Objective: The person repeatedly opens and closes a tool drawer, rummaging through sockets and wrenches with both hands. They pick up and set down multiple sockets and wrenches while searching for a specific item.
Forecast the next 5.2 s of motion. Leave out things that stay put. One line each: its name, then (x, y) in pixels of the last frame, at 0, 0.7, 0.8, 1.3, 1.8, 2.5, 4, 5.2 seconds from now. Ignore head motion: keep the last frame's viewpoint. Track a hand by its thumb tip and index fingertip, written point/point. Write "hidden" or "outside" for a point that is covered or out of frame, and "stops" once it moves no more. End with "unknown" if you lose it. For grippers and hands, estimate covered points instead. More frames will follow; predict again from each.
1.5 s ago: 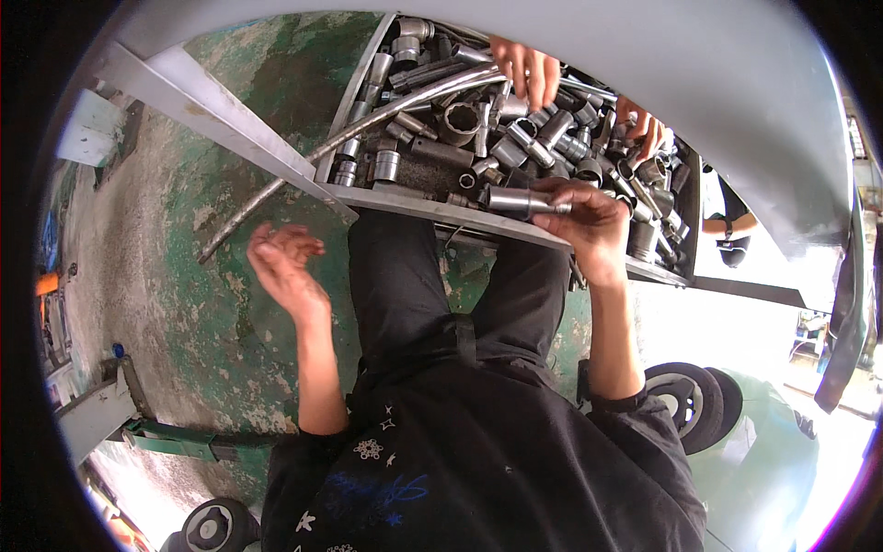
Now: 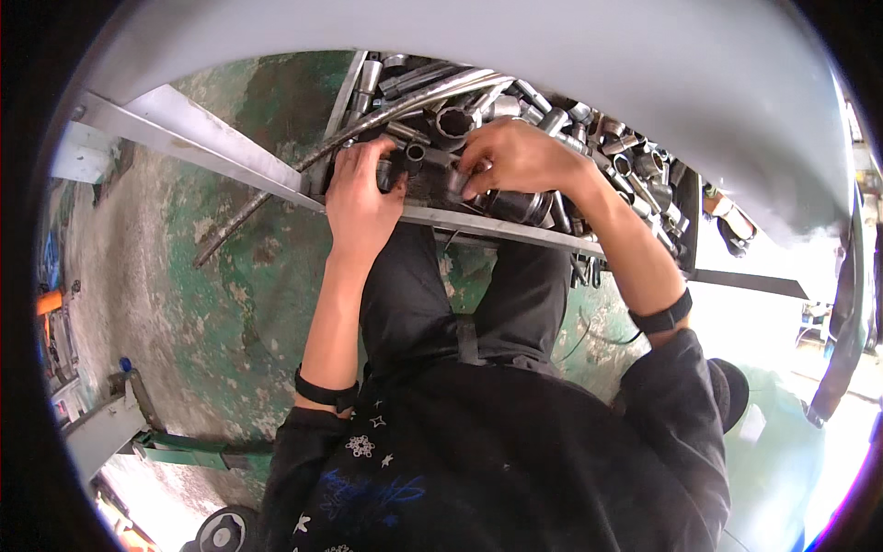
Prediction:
large black impact socket: (517, 206) (517, 206) (519, 196) (573, 192) (614, 228) stops
large twelve-point socket: (453, 126) (453, 126) (453, 126) (453, 126) (453, 126) (453, 126) (440, 158) (464, 129)
stepped silver socket: hidden hidden hidden hidden hidden hidden (481, 132) (554, 209)
short silver socket: (388, 172) (393, 184) (394, 185) (397, 193) hidden hidden hidden hidden
left hand: (405, 173)/(396, 148) (427, 210)/(398, 187) (423, 202)/(400, 182) (410, 189)/(403, 184) (445, 171)/(438, 156) (426, 176)/(415, 165) (456, 161)/(435, 164) (472, 143)/(456, 134)
right hand: (469, 195)/(465, 174) (511, 163)/(517, 144) (502, 199)/(504, 164) (564, 212)/(562, 177) (584, 201)/(588, 154) (565, 191)/(562, 162) (484, 153)/(489, 123) (561, 229)/(527, 173)

